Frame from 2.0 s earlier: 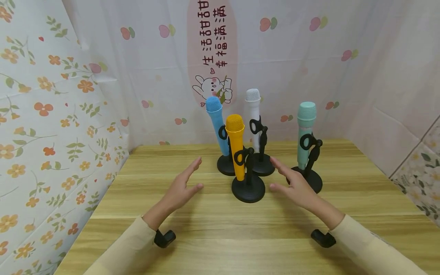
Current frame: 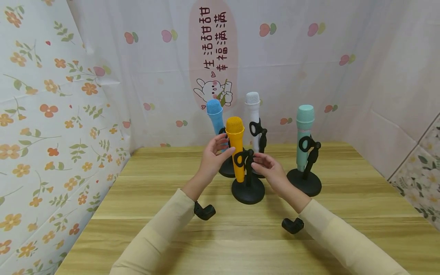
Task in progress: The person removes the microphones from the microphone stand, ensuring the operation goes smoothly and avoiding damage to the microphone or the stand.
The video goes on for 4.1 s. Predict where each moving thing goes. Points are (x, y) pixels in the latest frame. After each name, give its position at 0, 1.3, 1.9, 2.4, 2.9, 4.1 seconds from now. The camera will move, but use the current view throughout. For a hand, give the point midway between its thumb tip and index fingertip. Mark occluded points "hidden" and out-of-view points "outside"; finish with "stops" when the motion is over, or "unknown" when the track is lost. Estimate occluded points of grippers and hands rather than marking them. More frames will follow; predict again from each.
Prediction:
yellow toy microphone: (236, 147) (237, 148) (237, 148) (237, 149) (236, 153) (227, 162)
black microphone stand: (248, 178) (249, 179) (249, 178) (248, 180) (248, 184) (241, 195)
left hand: (233, 141) (238, 139) (238, 139) (238, 140) (238, 144) (228, 155)
right hand: (256, 159) (253, 160) (253, 160) (253, 161) (252, 166) (244, 178)

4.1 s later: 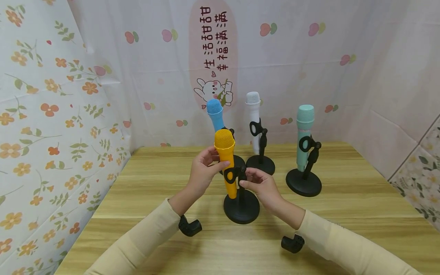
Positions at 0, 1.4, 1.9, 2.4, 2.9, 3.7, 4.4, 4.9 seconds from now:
yellow toy microphone: (228, 162) (228, 162) (228, 162) (227, 161) (225, 160) (222, 158) (219, 156) (218, 156)
left hand: (228, 154) (231, 155) (230, 156) (229, 154) (227, 152) (222, 148) (218, 147) (217, 147)

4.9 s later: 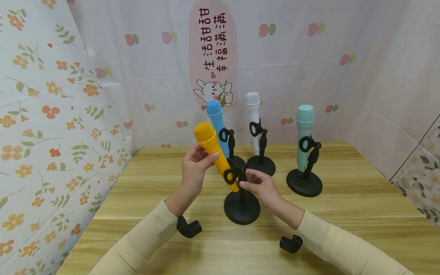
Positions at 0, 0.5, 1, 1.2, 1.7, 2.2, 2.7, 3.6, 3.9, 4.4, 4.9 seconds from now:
yellow toy microphone: (218, 157) (211, 153) (210, 156) (210, 159) (207, 167) (203, 176) (195, 187) (168, 202) (156, 207) (141, 217) (131, 225)
black microphone stand: (242, 196) (242, 195) (242, 195) (241, 196) (241, 196) (241, 196) (235, 191) (219, 175) (212, 172) (203, 165) (197, 161)
left hand: (216, 148) (207, 143) (206, 144) (207, 147) (207, 154) (204, 161) (196, 169) (168, 181) (159, 186) (147, 195) (140, 204)
right hand: (242, 178) (243, 178) (243, 178) (244, 178) (243, 178) (243, 179) (238, 174) (221, 157) (214, 153) (204, 146) (197, 142)

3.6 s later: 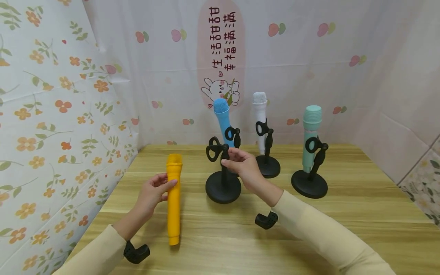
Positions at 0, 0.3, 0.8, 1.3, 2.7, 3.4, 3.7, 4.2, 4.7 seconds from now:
yellow toy microphone: (174, 198) (162, 203) (147, 212) (137, 219) (131, 222) stops
black microphone stand: (224, 173) (218, 170) (209, 162) (203, 159) (195, 152) stops
left hand: (175, 178) (165, 182) (153, 191) (146, 199) (141, 203) stops
right hand: (227, 156) (220, 152) (210, 144) (204, 140) (195, 134) (194, 135) (194, 136) stops

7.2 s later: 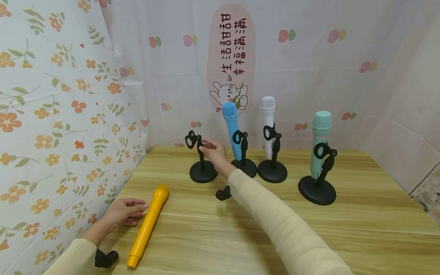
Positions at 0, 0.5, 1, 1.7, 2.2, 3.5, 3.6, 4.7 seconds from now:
black microphone stand: (202, 160) (211, 156) stops
left hand: (147, 206) (148, 207) (149, 207) (146, 203) (154, 192) (208, 161) (210, 158) (228, 128)
right hand: (203, 142) (205, 144) (207, 145) (208, 152) (216, 154) (251, 147) (252, 146) (250, 140)

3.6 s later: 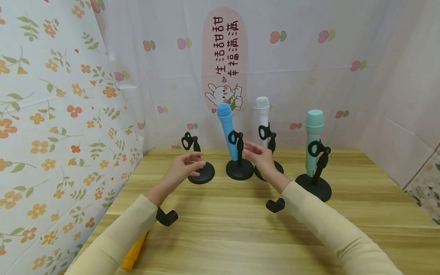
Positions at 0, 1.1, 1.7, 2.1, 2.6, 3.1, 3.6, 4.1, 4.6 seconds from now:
left hand: (206, 159) (223, 128) (227, 123) stops
right hand: (248, 146) (245, 140) (243, 138) (243, 138) (243, 138) (243, 138) (243, 137) (243, 139) (244, 144)

